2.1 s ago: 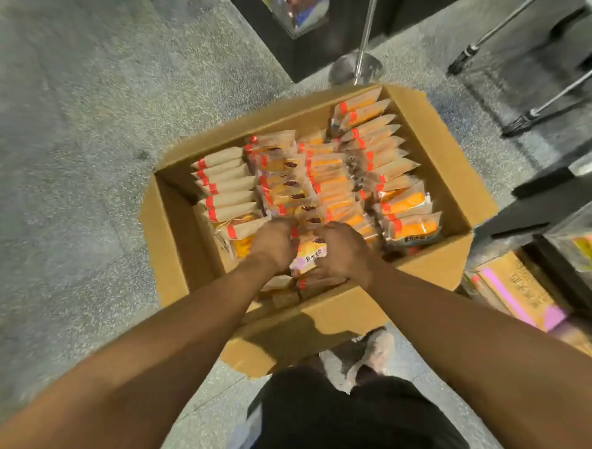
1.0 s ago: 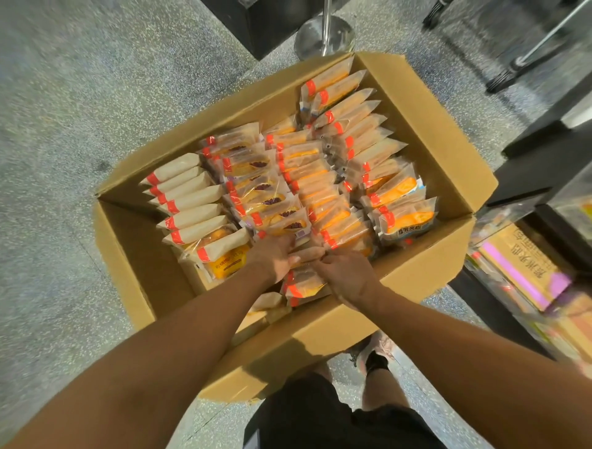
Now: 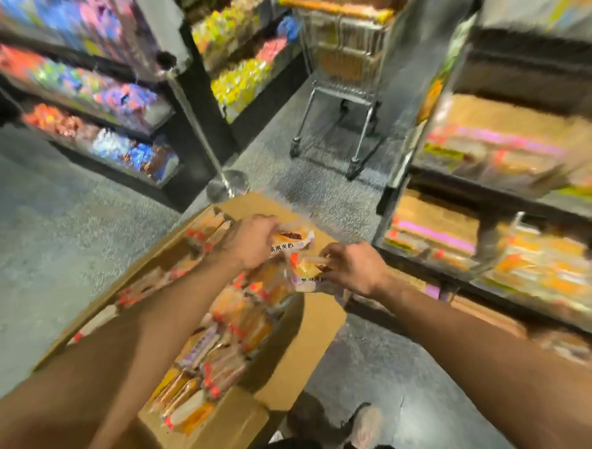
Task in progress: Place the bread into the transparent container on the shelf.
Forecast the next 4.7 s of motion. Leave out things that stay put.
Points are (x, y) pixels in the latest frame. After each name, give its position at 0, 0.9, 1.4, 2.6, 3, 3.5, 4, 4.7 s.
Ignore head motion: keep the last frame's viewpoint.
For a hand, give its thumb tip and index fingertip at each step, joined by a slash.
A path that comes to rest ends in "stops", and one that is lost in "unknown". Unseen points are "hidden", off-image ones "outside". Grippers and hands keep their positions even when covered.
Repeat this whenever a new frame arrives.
purple-label bread packet: (310, 271) outside (562, 83) (547, 93) (552, 94) (560, 83) (560, 82) (586, 63)
purple-label bread packet: (289, 240) (542, 62) (518, 76) (500, 69) stops
left hand: (266, 239)/(273, 233) (497, 73)/(511, 65) (479, 91)/(490, 82) (497, 110)/(490, 91) (528, 111)/(515, 109) (517, 105)/(525, 95) (522, 110)/(531, 98) (490, 113)/(505, 98)
right hand: (325, 276)/(322, 259) outside (577, 103)/(582, 91) (524, 108)/(556, 103) (533, 119)/(555, 113) (531, 115)/(565, 97) (538, 118)/(555, 105) (510, 123)/(529, 96)

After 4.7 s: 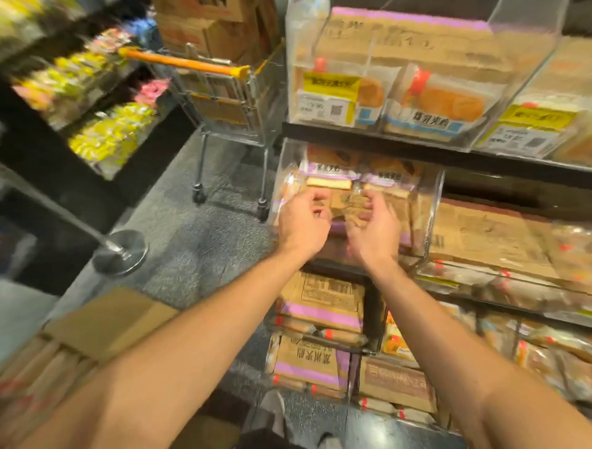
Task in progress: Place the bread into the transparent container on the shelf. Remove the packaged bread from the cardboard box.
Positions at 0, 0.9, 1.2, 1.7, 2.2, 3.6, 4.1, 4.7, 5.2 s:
purple-label bread packet: hidden outside outside outside outside (389, 186) (380, 179) stops
purple-label bread packet: hidden outside outside outside outside (335, 179) (335, 169) (324, 169) (328, 168)
left hand: (324, 213)/(333, 199) outside outside outside outside (305, 183)/(314, 174) (323, 185)/(320, 173) (323, 197)/(322, 187) (336, 198)/(334, 179)
right hand: (346, 222)/(360, 191) outside outside outside outside (407, 196)/(413, 193) (397, 186)/(405, 177) (392, 199)/(401, 178) (363, 214)/(377, 192)

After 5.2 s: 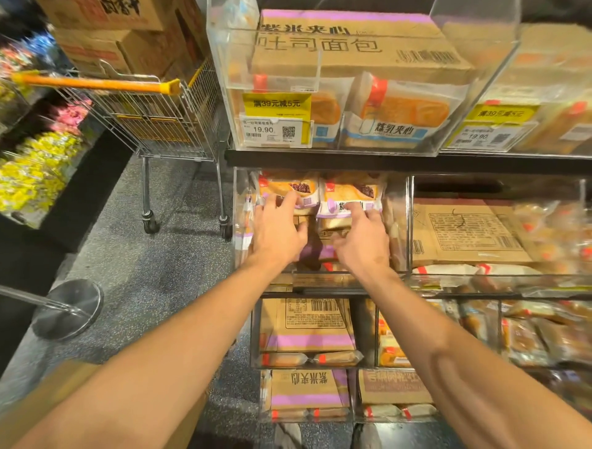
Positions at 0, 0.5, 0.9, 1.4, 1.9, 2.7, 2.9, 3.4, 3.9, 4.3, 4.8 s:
purple-label bread packet: (350, 199) (353, 192) (355, 194) (364, 211) (364, 211) (364, 211) (364, 211) (364, 211) (364, 211) (364, 211) hidden
purple-label bread packet: (290, 193) (288, 191) (287, 194) (295, 225) (295, 225) (295, 225) (295, 225) (295, 225) (295, 225) (295, 225) hidden
purple-label bread packet: outside outside outside outside outside outside outside outside outside (300, 416) (375, 222)
purple-label bread packet: outside outside outside outside outside outside outside outside outside (253, 334) (296, 203)
left hand: (304, 222)/(299, 201) (305, 218)/(294, 186) (305, 232)/(292, 200) (252, 348)/(234, 325) outside outside outside outside outside (223, 378)/(222, 360) (281, 206)/(275, 193)
right hand: (337, 235)/(347, 208) (332, 209)/(353, 196) (331, 225)/(345, 210) (277, 341)/(280, 311) outside outside outside outside outside (333, 416)/(329, 383) (400, 226)/(409, 216)

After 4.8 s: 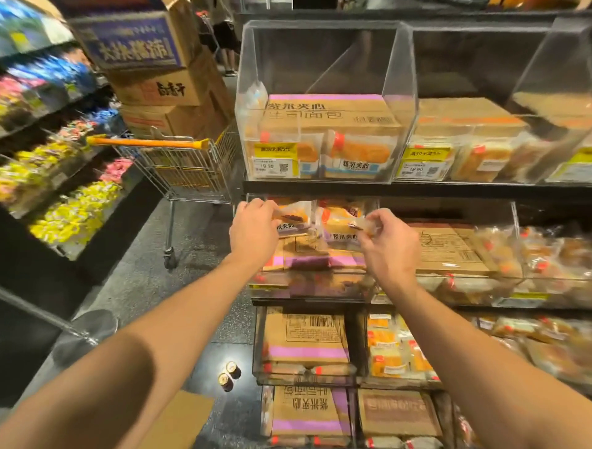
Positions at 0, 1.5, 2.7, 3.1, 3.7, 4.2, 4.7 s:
left hand: (278, 218)/(274, 209) (301, 252)/(297, 231) outside outside outside outside outside
right hand: (361, 229)/(367, 222) (324, 250)/(328, 232) outside outside outside outside outside

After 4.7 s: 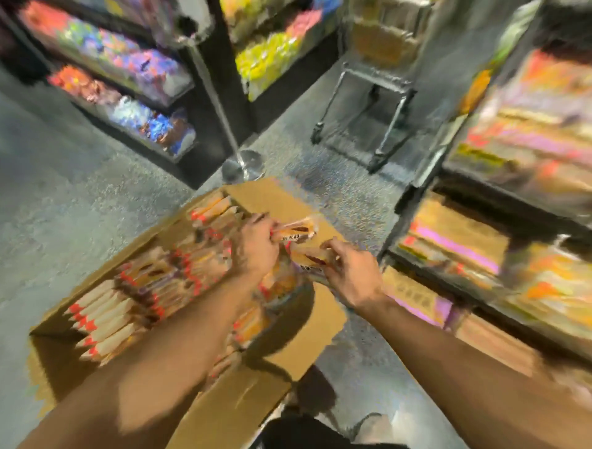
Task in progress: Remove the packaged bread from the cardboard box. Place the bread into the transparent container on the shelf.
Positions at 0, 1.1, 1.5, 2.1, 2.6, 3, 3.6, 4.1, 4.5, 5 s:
purple-label bread packet: (310, 258) outside outside outside outside stops
purple-label bread packet: (296, 231) (568, 84) (551, 95) (546, 96) (549, 88) stops
purple-label bread packet: (148, 271) (148, 271) (148, 271) (148, 271) (148, 271) (148, 271) (148, 271) (148, 271) (149, 277) (166, 276)
purple-label bread packet: (140, 265) (140, 265) (140, 265) (140, 265) (140, 265) (140, 265) (140, 265) (140, 265) (146, 264) (155, 265)
left hand: (273, 236)/(279, 227) (551, 74)/(551, 72) (521, 93)/(559, 72) (545, 122)/(563, 94) (534, 147)/(539, 122) (376, 262)/(365, 244) (154, 309)/(144, 303) (126, 279)/(126, 269) (132, 275)/(132, 265) (149, 272)/(146, 260)
right hand: (328, 272)/(323, 250) outside outside (577, 135)/outside (568, 142)/(583, 132) (415, 260)/(419, 243) (185, 297)/(189, 280) (160, 281)/(158, 262) (164, 282)/(163, 275) (189, 277)/(192, 273)

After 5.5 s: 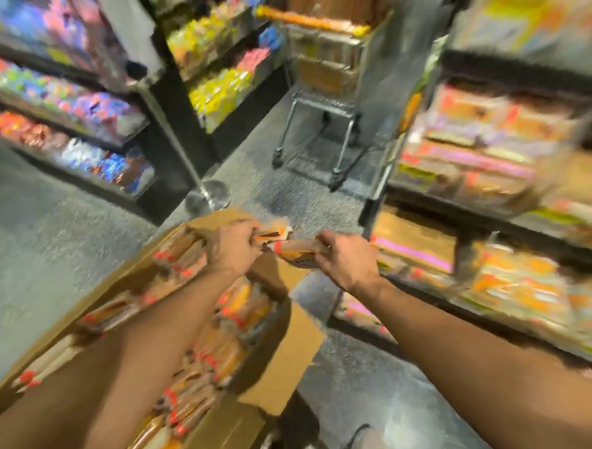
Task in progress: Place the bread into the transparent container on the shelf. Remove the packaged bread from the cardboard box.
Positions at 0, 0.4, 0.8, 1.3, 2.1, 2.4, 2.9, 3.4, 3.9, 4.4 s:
purple-label bread packet: (299, 251) (526, 160) (573, 111) (529, 130) (540, 126) (541, 135) hidden hidden hidden hidden
purple-label bread packet: (272, 233) (447, 149) (504, 99) (473, 115) (470, 113) (473, 121) hidden hidden hidden hidden
purple-label bread packet: (109, 307) (109, 307) (109, 307) (109, 307) (109, 307) (109, 307) (109, 307) (109, 307) (108, 312) (121, 321)
left hand: (260, 238)/(258, 236) (423, 152)/(428, 141) (480, 102)/(482, 92) (450, 122)/(468, 110) (454, 150)/(456, 137) (411, 193)/(409, 180) (232, 345)/(225, 331) (109, 341)/(100, 332) (132, 345)/(126, 337) (195, 388)/(190, 382)
right hand: (317, 254)/(317, 242) (542, 177)/(545, 165) outside (543, 141)/(559, 126) (493, 152)/(507, 141) (440, 188)/(446, 177) (278, 325)/(276, 305) (139, 335)/(142, 317) (124, 310)/(121, 300) (138, 317)/(131, 307)

